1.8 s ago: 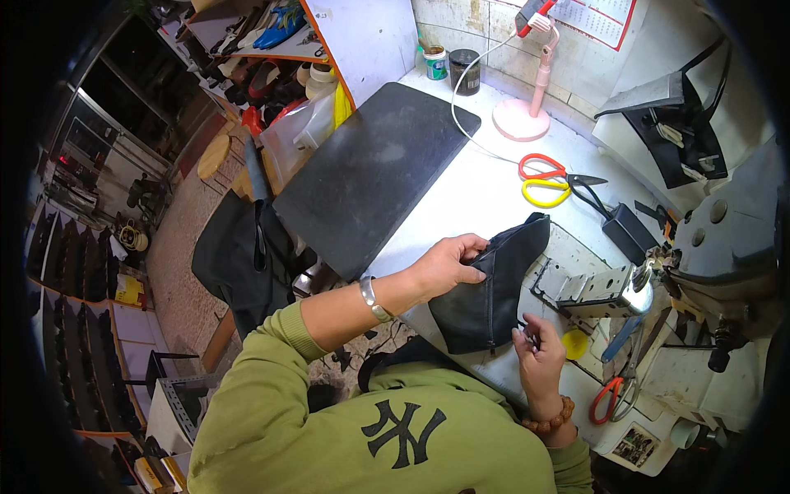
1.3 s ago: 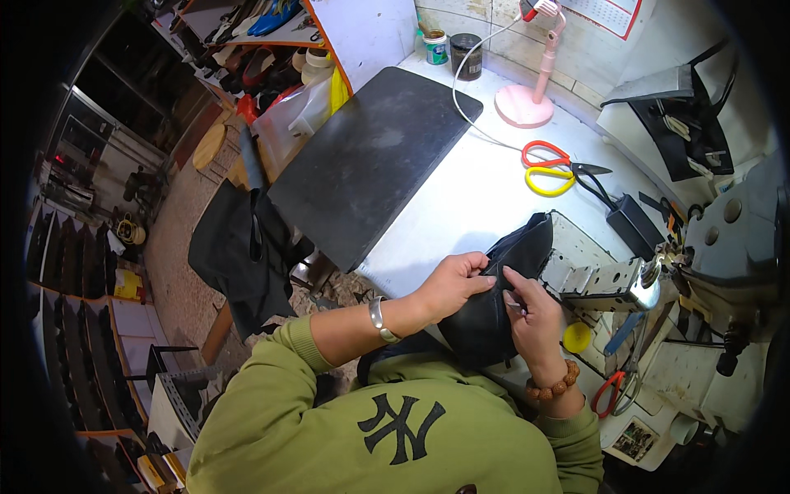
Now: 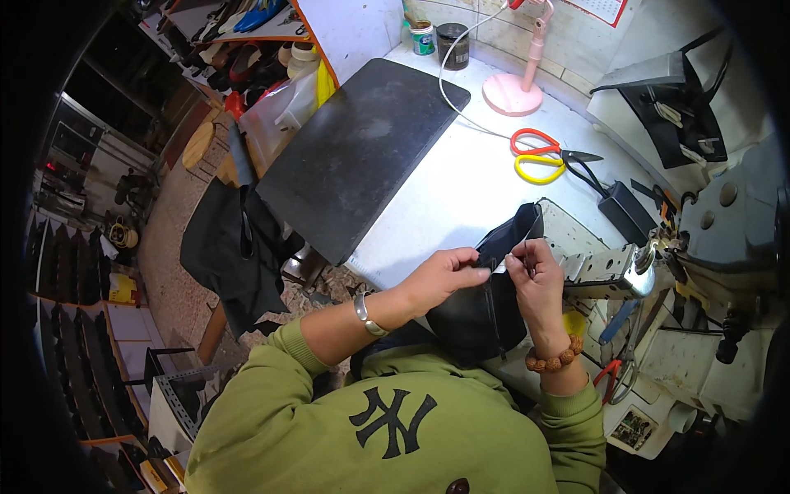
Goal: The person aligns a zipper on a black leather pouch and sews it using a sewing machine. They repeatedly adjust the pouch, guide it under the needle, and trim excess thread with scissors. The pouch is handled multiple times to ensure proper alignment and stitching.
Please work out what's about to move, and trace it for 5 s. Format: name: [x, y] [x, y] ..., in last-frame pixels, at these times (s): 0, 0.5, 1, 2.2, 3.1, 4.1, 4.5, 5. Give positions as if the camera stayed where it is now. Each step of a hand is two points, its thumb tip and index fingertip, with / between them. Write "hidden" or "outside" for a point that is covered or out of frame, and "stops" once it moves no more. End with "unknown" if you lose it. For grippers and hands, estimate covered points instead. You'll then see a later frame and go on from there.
black leather zippered pouch: [486, 294] [489, 302] [494, 301] [478, 225] stops
small pink thread snips: [528, 266] [523, 284] [528, 280] [482, 321] stops
left hand: [482, 279]/[488, 273] [480, 292]/[499, 274] [495, 287]/[501, 268] [461, 262]/[463, 248] [467, 264]/[467, 256] [452, 244]/[456, 234] [471, 261]/[468, 251] [461, 288]/[469, 272]
right hand: [508, 255]/[513, 253] [507, 284]/[513, 270] [511, 282]/[515, 257] [480, 299]/[483, 275] [476, 275]/[481, 243] [481, 271]/[474, 256] [483, 270]/[478, 256] [486, 268]/[480, 252]

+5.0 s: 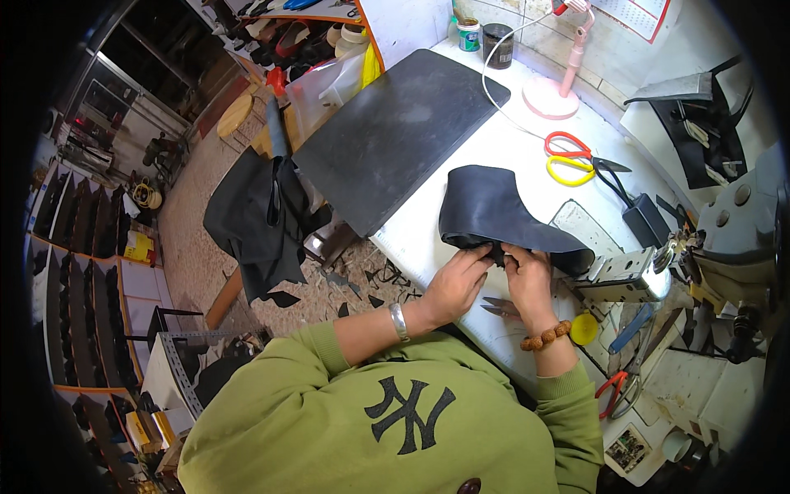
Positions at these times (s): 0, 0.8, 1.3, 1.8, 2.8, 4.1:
black leather zippered pouch: [500, 216] [500, 217] [501, 215] [503, 215] [499, 263] [557, 359]
left hand: [482, 276]/[492, 261] [482, 275]/[489, 258] [474, 269]/[485, 250] [484, 266]/[498, 250] [522, 202]/[528, 199] [623, 299]/[622, 310]
right hand: [508, 261]/[504, 245] [508, 247]/[510, 240] [508, 247]/[511, 242] [512, 263]/[510, 250] [566, 222]/[585, 165] [589, 380]/[638, 357]

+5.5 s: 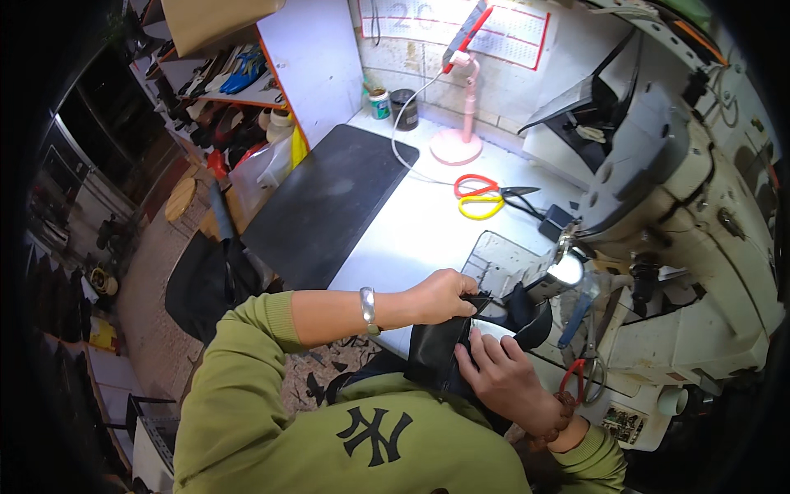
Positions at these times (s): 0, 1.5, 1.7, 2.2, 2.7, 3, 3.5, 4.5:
black leather zippered pouch: [454, 346] [436, 347] [434, 342] [492, 361] [538, 349] [541, 326] [555, 314] [545, 307]
left hand: [472, 310]/[470, 301] [458, 306]/[455, 313] [460, 313]/[453, 312] [536, 308]/[533, 308] [542, 292]/[540, 293] [545, 270]/[542, 272] [545, 253]/[545, 254] [545, 270]/[548, 276]
right hand: [474, 366]/[467, 347] [464, 310]/[473, 307] [462, 332]/[476, 308] [491, 364]/[515, 337] [577, 357]/[577, 341] [581, 341]/[584, 330] [600, 315]/[594, 304] [556, 286]/[563, 266]

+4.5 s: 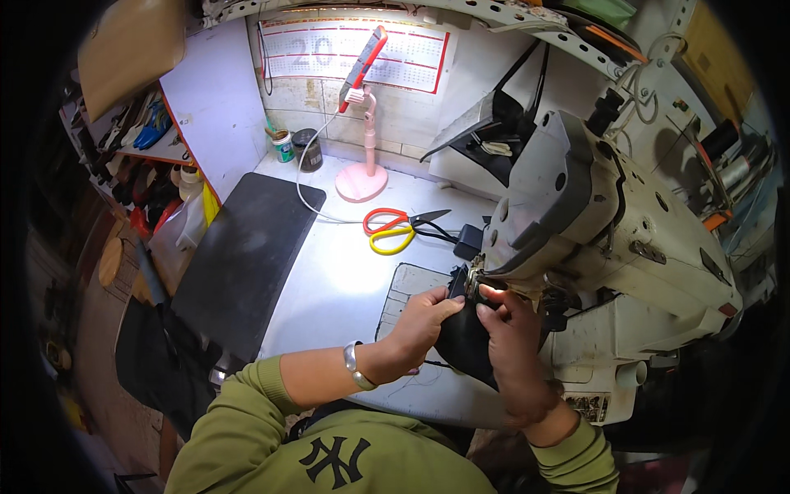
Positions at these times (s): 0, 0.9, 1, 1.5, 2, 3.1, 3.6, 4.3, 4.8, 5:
black leather zippered pouch: [469, 333] [478, 334] [480, 335] [480, 335] [476, 336] [481, 314] [477, 316] [482, 314] stops
left hand: [462, 299]/[467, 303] [461, 298]/[469, 299] [461, 298]/[469, 298] [460, 299]/[468, 297] [460, 299]/[466, 298] [452, 287]/[451, 267] [452, 271]/[453, 275] [448, 274]/[447, 276] [457, 282]/[454, 280] [460, 275]/[455, 277]
right hand: [476, 312]/[480, 292] [505, 290]/[520, 273] [513, 287]/[522, 270] [505, 289]/[496, 277] [477, 288]/[483, 281] [466, 351]/[469, 346] [481, 356]/[483, 353] [474, 350]/[474, 346] stops

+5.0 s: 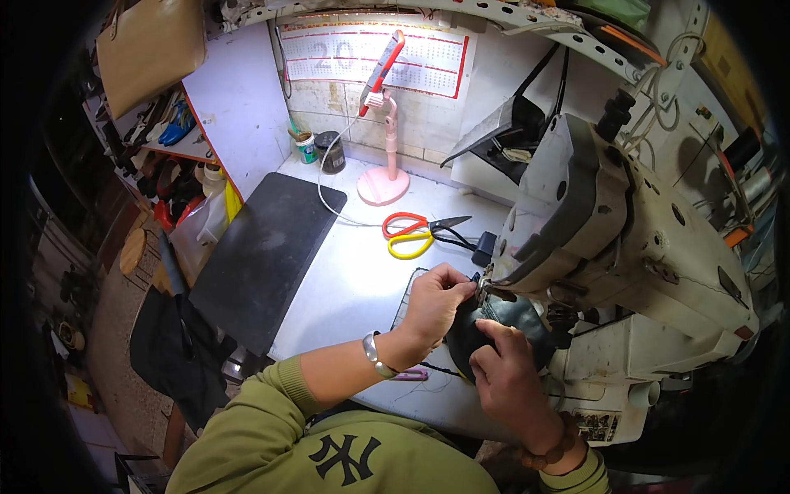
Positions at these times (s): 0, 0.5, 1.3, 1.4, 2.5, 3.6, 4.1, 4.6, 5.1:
black leather zippered pouch: [496, 321] [507, 324] [500, 342] [500, 341] [502, 343] [494, 340] [496, 337] [497, 336] [503, 339]
left hand: [474, 283]/[468, 285] [476, 314]/[465, 277] [470, 308]/[464, 276] [470, 307]/[463, 276] [470, 309]/[463, 276] [472, 290]/[469, 273] [474, 284]/[467, 272] stops
right hand: [478, 364]/[477, 359] [461, 371]/[454, 367] [765, 316]/[760, 308] [765, 316]/[760, 308] [736, 362]/[733, 354] [507, 365]/[523, 336] [512, 359]/[522, 344] [512, 358]/[524, 346] [627, 390]/[642, 367]

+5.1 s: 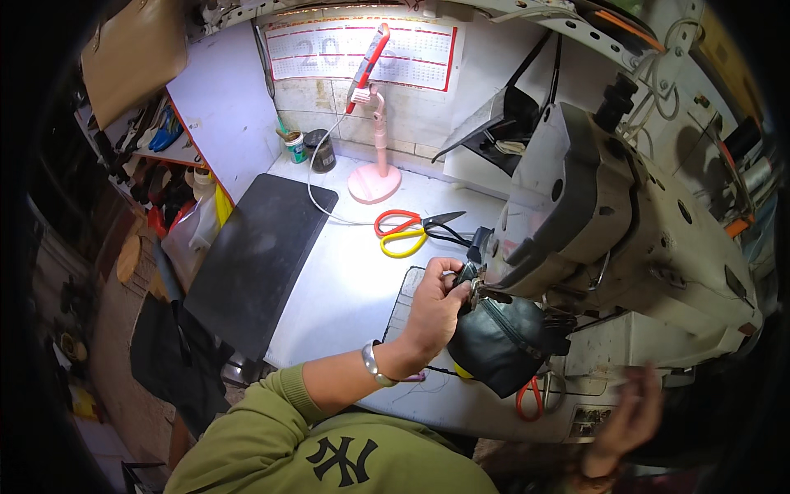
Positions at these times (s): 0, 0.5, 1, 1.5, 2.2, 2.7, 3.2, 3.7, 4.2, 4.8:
black leather zippered pouch: [500, 338] [502, 338] [491, 356] [399, 379] [419, 385] [422, 386] [430, 390] [430, 393] stops
small pink thread snips: [415, 377] [415, 377] [415, 377] hidden hidden [505, 400] [453, 378] [459, 377] [471, 374] [463, 369]
left hand: [469, 282]/[461, 267] [469, 282]/[468, 298] [467, 296]/[465, 310] [416, 330]/[426, 321] [416, 367]/[429, 376] [406, 391]/[429, 388] [405, 392]/[432, 387] [420, 389]/[436, 373] [443, 364]/[437, 367] [449, 371]/[444, 373]
right hand: [628, 389]/[644, 365] [753, 326]/[754, 314] [759, 327]/[761, 321] [547, 394]/[563, 378] [391, 387]/[386, 369] [497, 414]/[508, 398] [448, 386]/[465, 376] [455, 384]/[470, 378] [464, 382]/[480, 373] [457, 377]/[473, 371]

